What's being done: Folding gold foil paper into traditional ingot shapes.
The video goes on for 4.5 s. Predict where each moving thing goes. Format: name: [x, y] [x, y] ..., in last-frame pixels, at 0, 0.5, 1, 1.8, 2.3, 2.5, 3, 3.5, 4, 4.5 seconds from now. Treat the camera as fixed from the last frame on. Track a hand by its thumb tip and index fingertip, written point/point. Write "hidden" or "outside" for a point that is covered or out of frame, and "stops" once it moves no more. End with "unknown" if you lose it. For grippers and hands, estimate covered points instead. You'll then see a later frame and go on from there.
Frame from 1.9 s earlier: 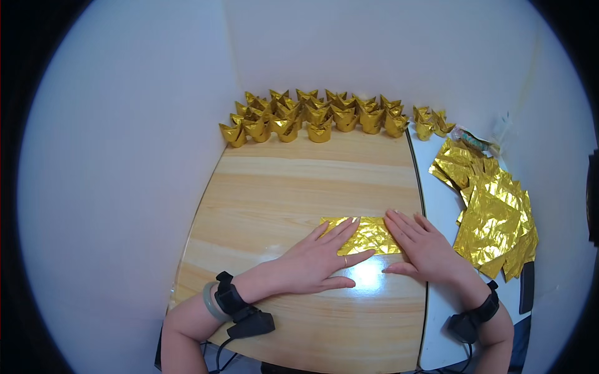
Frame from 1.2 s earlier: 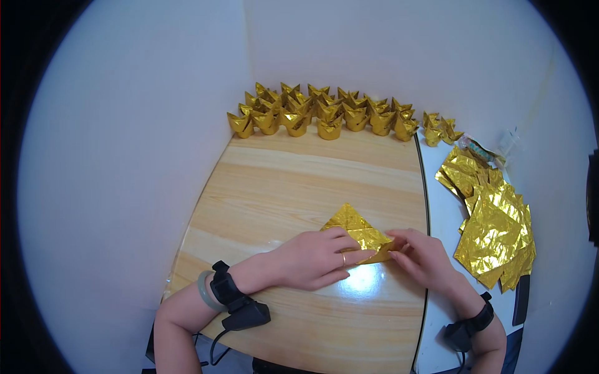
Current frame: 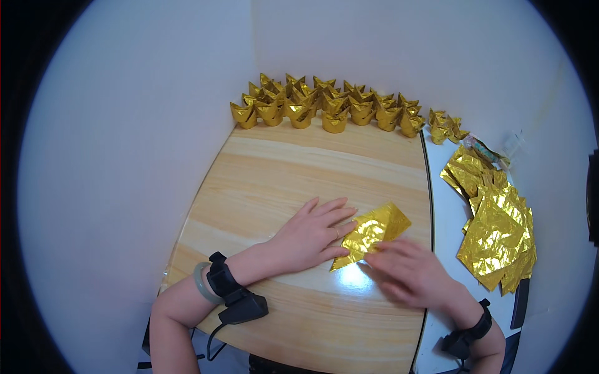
gold foil paper folded into an ingot: [373, 233] [370, 258] [373, 260] [376, 254] [368, 258] [368, 257] [373, 244] [371, 243] [365, 243] [371, 245]
left hand: [344, 252]/[353, 227] [345, 271]/[362, 260] [344, 271]/[365, 257] [346, 273]/[375, 276] [347, 264]/[370, 228] [347, 264]/[366, 229] [347, 265]/[359, 252] [347, 262]/[362, 226] [335, 253]/[357, 227] [353, 274]/[362, 249]
right hand: [382, 294]/[371, 260] [396, 265]/[395, 251] [394, 262]/[402, 243] [388, 258]/[398, 246] [391, 261]/[397, 238] [394, 259]/[397, 244] [394, 260]/[394, 241] [393, 286]/[406, 226] [385, 299]/[389, 237] [384, 273]/[381, 250]

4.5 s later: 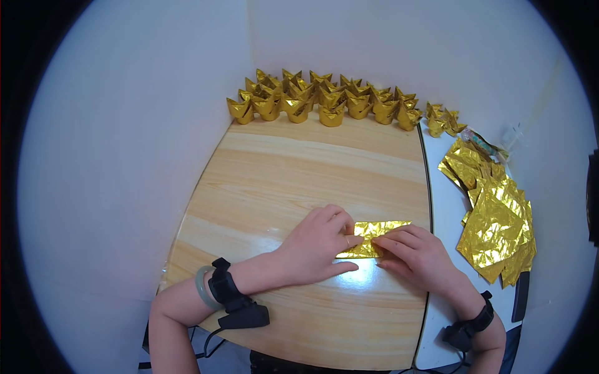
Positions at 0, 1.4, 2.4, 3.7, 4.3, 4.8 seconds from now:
gold foil paper folded into an ingot: [370, 238] [365, 236] [367, 238] [367, 237] [382, 238] [358, 236]
left hand: [353, 268]/[361, 243] [352, 236]/[345, 227] [350, 242]/[357, 230] [351, 243]/[364, 233] [349, 248]/[365, 242] [349, 250]/[348, 230]
right hand: [383, 266]/[380, 244] [376, 234]/[386, 230] [377, 232]/[387, 225] [372, 227]/[390, 219] [397, 230]/[410, 220] [381, 265]/[371, 245]

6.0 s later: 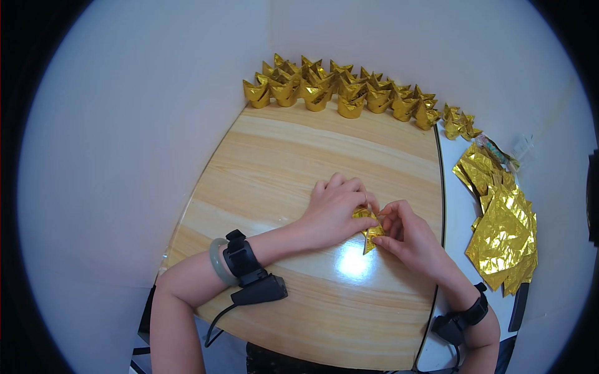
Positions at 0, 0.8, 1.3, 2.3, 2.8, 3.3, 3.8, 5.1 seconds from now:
gold foil paper folded into an ingot: [371, 229] [359, 231] [368, 230] [362, 233] [355, 235] [359, 234] [372, 231] [363, 234]
left hand: [374, 227]/[368, 216] [349, 219]/[346, 214] [362, 240]/[364, 217] [359, 219]/[357, 221] [354, 240]/[360, 227] [352, 242]/[360, 227] [363, 229]/[366, 216] [354, 231]/[359, 220]
right hand: [375, 240]/[384, 219] [374, 248]/[377, 229] [386, 236]/[382, 217] [376, 246]/[374, 230] [372, 273]/[367, 223] [369, 252]/[376, 221] [376, 241]/[390, 199] [381, 250]/[373, 241]

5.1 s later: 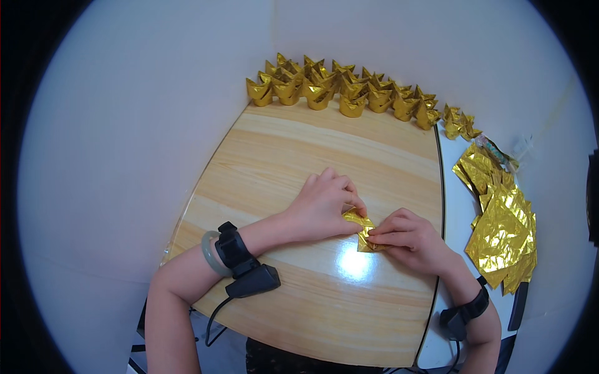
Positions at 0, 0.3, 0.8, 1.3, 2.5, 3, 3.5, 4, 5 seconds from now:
gold foil paper folded into an ingot: [363, 231] [362, 230] [363, 228] [357, 231] [364, 225] [361, 226] [363, 226] [363, 227] [370, 209]
left hand: [354, 228]/[358, 217] [357, 234]/[358, 217] [359, 217]/[358, 213] [354, 224]/[354, 217] [350, 226]/[359, 214] [351, 226]/[360, 215] [351, 231]/[364, 215] [358, 228]/[367, 215] [364, 208]/[362, 200]
right hand: [381, 247]/[373, 238] [384, 249]/[372, 242] [370, 238]/[377, 214] [372, 242]/[370, 224] [383, 235]/[383, 224] [377, 236]/[378, 224] [379, 232]/[378, 215] [373, 232]/[380, 213] [383, 217]/[381, 214]

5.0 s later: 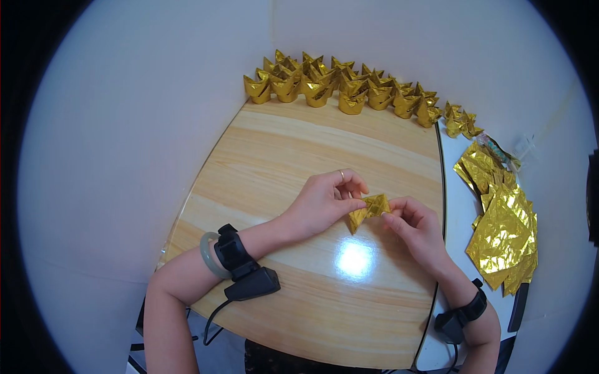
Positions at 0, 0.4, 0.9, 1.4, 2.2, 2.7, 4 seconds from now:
gold foil paper folded into an ingot: [370, 209] [372, 204] [377, 209] [384, 222] [391, 232] [391, 225] [374, 229]
left hand: [363, 208]/[362, 199] [362, 205]/[363, 193] [366, 204]/[367, 198] [372, 211]/[377, 204] [372, 214]/[382, 215] [370, 207]/[381, 210] [371, 208]/[374, 217]
right hand: [383, 217]/[382, 213] [383, 215]/[383, 205] [403, 197]/[386, 197] [395, 212]/[379, 214] [400, 207]/[379, 216] [402, 210]/[384, 190] [384, 244]/[387, 222]

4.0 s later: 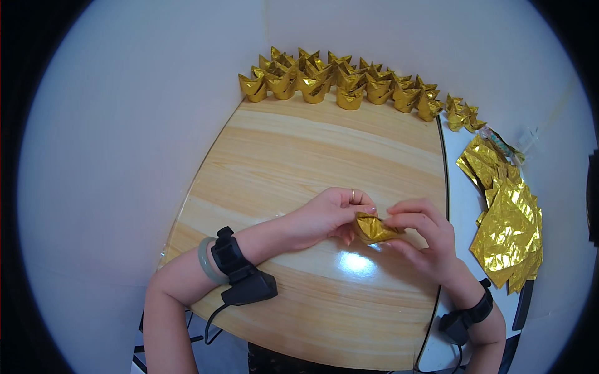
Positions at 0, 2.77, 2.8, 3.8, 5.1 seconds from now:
gold foil paper folded into an ingot: [375, 228] [351, 77] [351, 76] hidden hidden
flat gold foil sheet with pale back: [504, 232] [504, 232] [504, 232] [501, 237] [492, 159]
left hand: [373, 206]/[375, 216] [370, 234]/[384, 203] [369, 234]/[383, 203] [343, 223]/[365, 195] [334, 180]/[340, 144]
right hand: [386, 243]/[388, 222] [368, 87]/[367, 85] [369, 84]/[369, 82] [497, 234]/[516, 199] [465, 189]/[463, 177]

